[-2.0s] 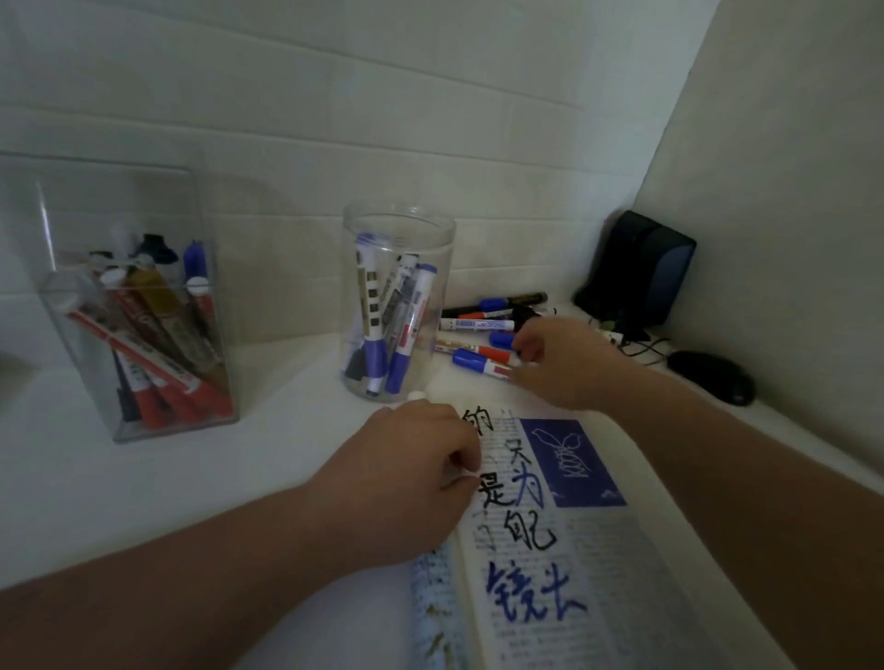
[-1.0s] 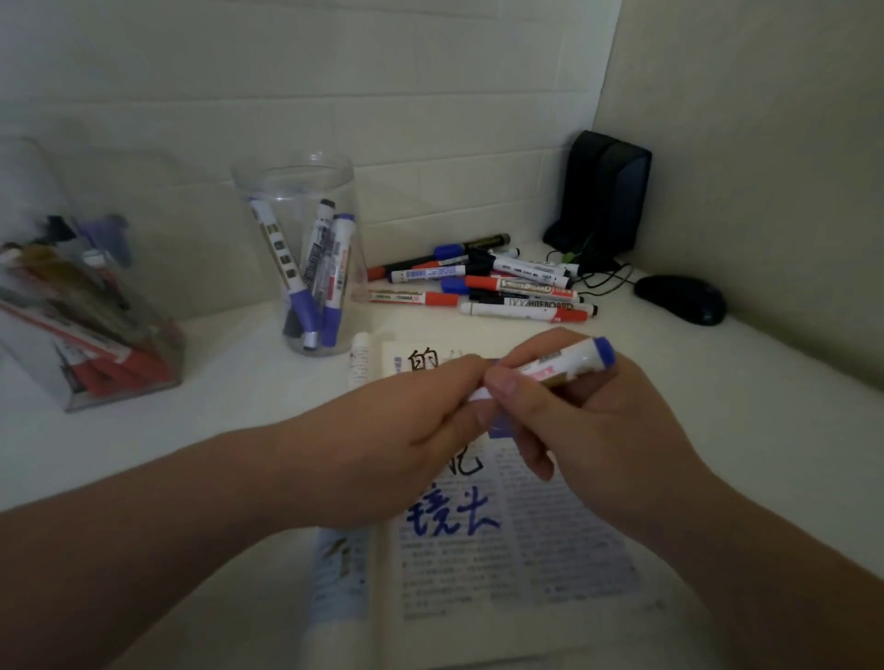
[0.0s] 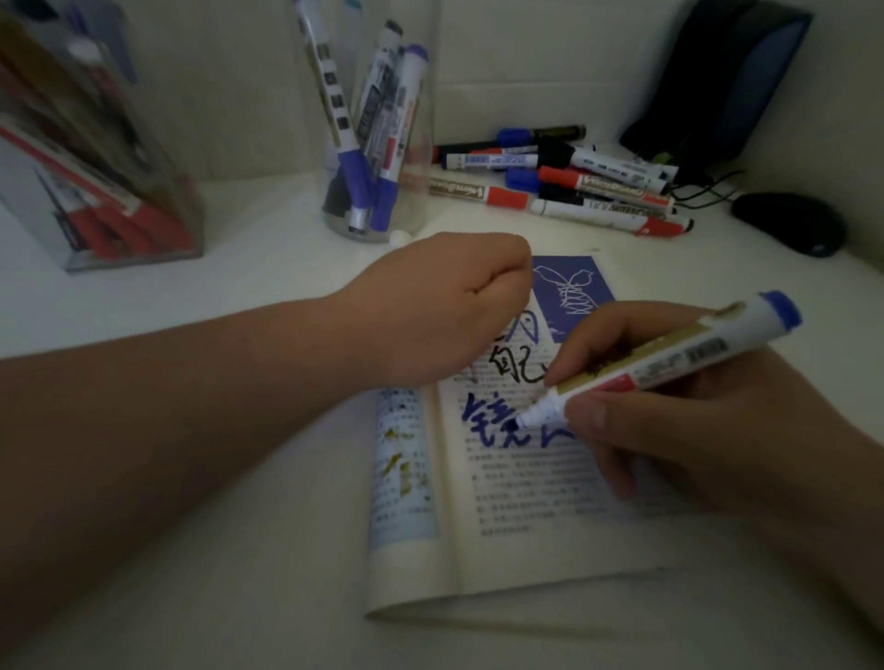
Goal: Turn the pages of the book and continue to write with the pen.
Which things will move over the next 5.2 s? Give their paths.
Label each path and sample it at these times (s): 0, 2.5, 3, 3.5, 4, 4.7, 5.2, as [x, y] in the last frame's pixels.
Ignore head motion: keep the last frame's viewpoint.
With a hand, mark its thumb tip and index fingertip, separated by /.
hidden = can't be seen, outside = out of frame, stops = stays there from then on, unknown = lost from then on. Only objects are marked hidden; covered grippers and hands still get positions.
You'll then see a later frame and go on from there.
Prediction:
white marker with blue end and gold label: [656, 362] [686, 340] [716, 302] [652, 287] [608, 300] [548, 259] outside
blue marker cap: hidden [531, 304] [528, 317] [502, 258] [492, 262] [459, 247] outside
left hand: [525, 264]/[515, 305] [560, 319]/[573, 281] [572, 327]/[578, 300] [574, 239]/[560, 267] [573, 259]/[552, 251] [518, 103]/[474, 210] [485, 165]/[452, 209]
right hand: outside [607, 415]/[629, 410] [690, 299]/[653, 295] [695, 278]/[638, 235] [619, 300]/[641, 236] [594, 251]/[587, 242] outside

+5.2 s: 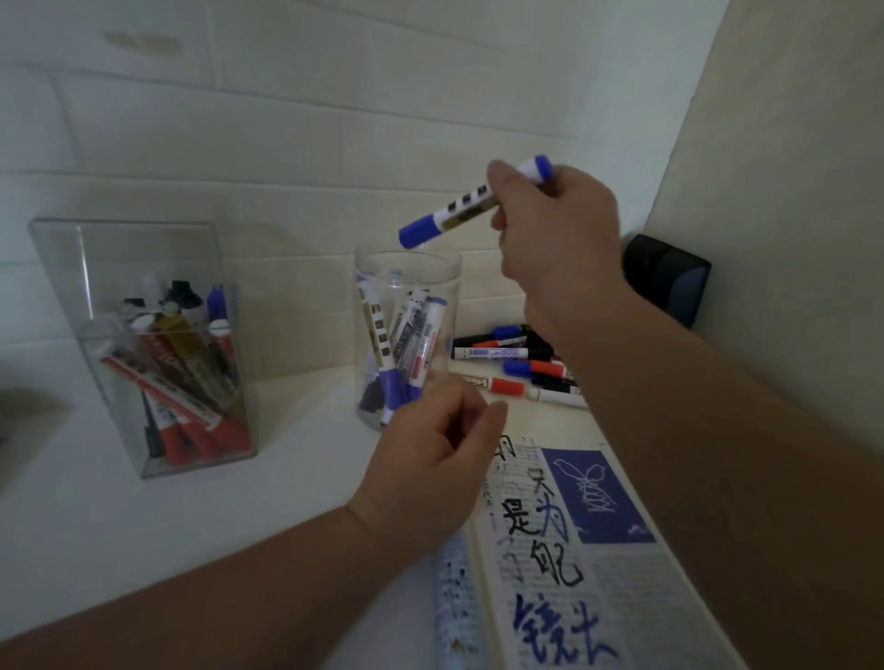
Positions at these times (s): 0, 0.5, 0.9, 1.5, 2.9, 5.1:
white marker with blue end and gold label: [477, 202] [432, 357] stops
blue marker cap: [418, 232] [418, 406] stops
slim red and white marker: [486, 384] [486, 384] [486, 384] [525, 386] [671, 470] [633, 508]
red marker cap: [507, 388] [507, 388] [507, 388] [561, 413] hidden [568, 500]
left hand: [502, 403]/[478, 434] [536, 441]/[502, 469] [540, 451]/[504, 477] [556, 483]/[517, 504] [608, 476]/[629, 472] [634, 517]/[636, 492]
right hand: [493, 160]/[496, 187] [422, 224]/[445, 280] [519, 357]/[519, 357] [560, 428]/[546, 406] [651, 459]/[645, 469] [614, 512]/[613, 500]

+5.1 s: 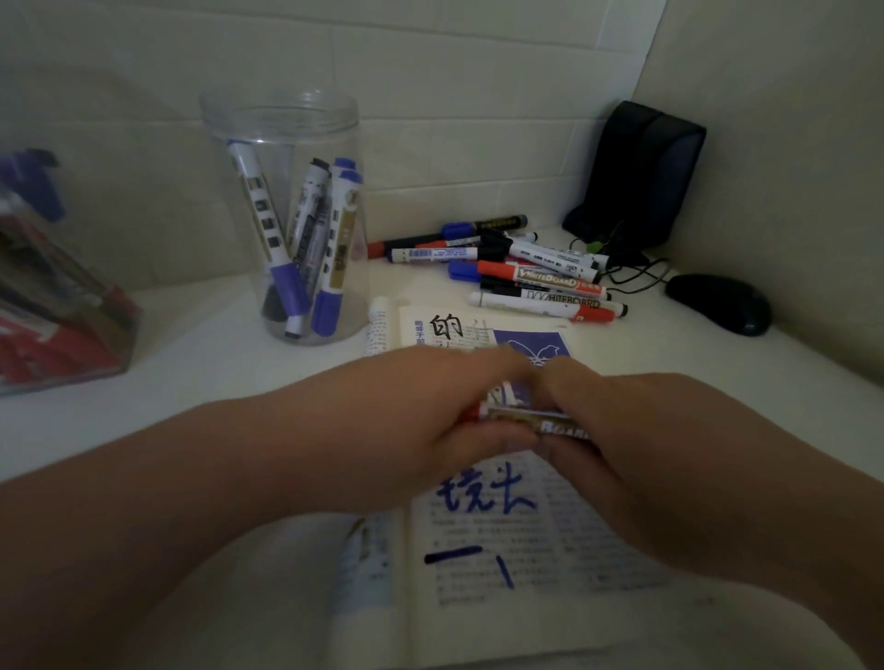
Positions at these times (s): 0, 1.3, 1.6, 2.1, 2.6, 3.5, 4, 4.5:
slim red and white marker: [536, 421] [601, 352] [631, 331] [599, 379] [664, 368] [648, 457] [625, 462] [632, 460]
red marker cap: [471, 413] [472, 310] [492, 340] [468, 382] [458, 378] stops
left hand: [543, 431]/[558, 403] [485, 286]/[449, 335] [513, 372]/[474, 346] [483, 391]/[467, 371] [482, 378]/[482, 356] [479, 404]/[479, 381] [479, 406]/[492, 380] [479, 402]/[487, 386]
right hand: [518, 427]/[523, 411] [555, 346]/[565, 388] [625, 304]/[573, 367] [600, 353]/[550, 327] [557, 380]/[613, 390] [534, 487]/[546, 498] [528, 495]/[538, 512] [531, 510]/[550, 506]

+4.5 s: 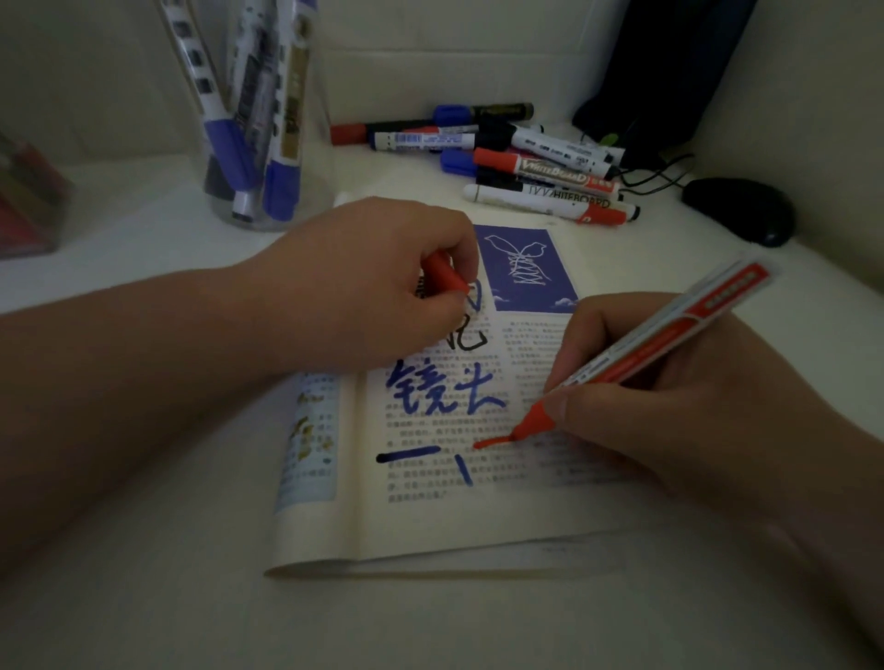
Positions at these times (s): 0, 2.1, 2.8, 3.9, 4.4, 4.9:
slim red and white marker: [642, 349] [636, 308] [521, 318] outside [265, 104] [265, 104]
red marker cap: [443, 275] [482, 291] [438, 273] outside [264, 193] [264, 193]
left hand: [468, 294]/[478, 278] [524, 283]/[530, 294] [519, 171]/[429, 285] [422, 165]/[357, 189] [496, 231]/[432, 252] [540, 325]/[464, 315]

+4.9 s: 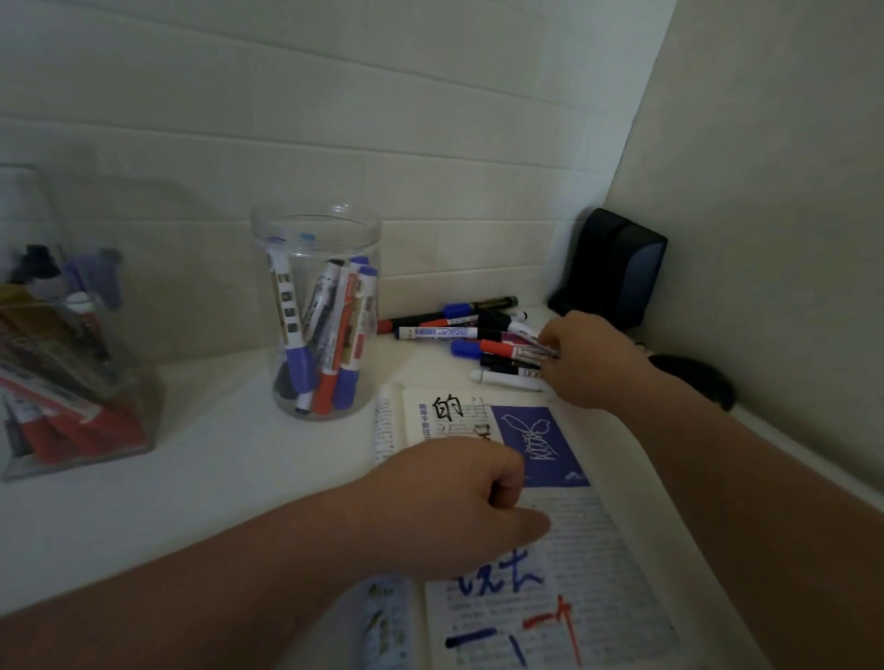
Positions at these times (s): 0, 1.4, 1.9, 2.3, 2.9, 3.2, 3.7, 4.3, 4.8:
slim red and white marker: [525, 354] [615, 466] [678, 455] [607, 513] [626, 474] [624, 455] [613, 465] [615, 462] [617, 472]
red marker cap: [497, 348] hidden [475, 491] [464, 473] [467, 457] [473, 451] [471, 464] stops
left hand: [553, 512]/[494, 505] [580, 497]/[579, 474] [548, 417]/[536, 468] [522, 416]/[510, 467] [498, 431]/[504, 417] [478, 433]/[521, 439] [501, 447]/[513, 427] [510, 437]/[516, 421] [509, 443]/[514, 425]
right hand: [545, 358]/[539, 339] [579, 485]/[579, 475] [653, 419]/[663, 456] [605, 495]/[571, 517] [561, 488]/[554, 481] [556, 474]/[561, 486] [546, 484]/[547, 488] [547, 480]/[554, 490] [553, 511]/[558, 516]

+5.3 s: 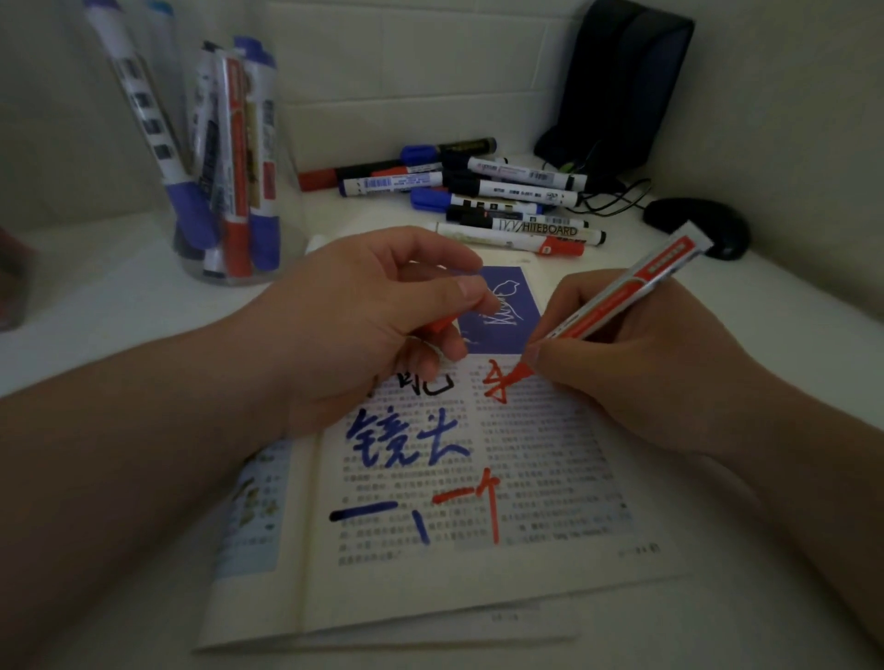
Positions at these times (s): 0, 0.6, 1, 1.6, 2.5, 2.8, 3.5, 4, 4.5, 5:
slim red and white marker: [605, 307] [673, 280] [641, 292] [517, 327] outside outside [235, 125] stops
red marker cap: [439, 326] [480, 297] [499, 301] [417, 293] outside outside [238, 200] stops
white marker with red cap: [508, 239] [508, 239] [508, 239] [508, 239] [508, 239] [508, 239] [508, 248] [567, 250] [579, 281] [520, 278]
left hand: [480, 292]/[481, 272] [483, 271]/[483, 315] [497, 295]/[511, 315] [433, 201]/[428, 279] [303, 121]/[326, 237] [348, 150]/[342, 229] [456, 258]/[417, 289] [547, 288]/[497, 257] [534, 305]/[548, 328] [567, 247]/[585, 115]
right hand: [517, 347]/[530, 355] [622, 281]/[595, 282] [583, 293]/[587, 284] [527, 328]/[520, 299] outside outside [500, 248]/[480, 239] [538, 231]/[529, 249] [544, 266]/[516, 291] [496, 238]/[462, 300]

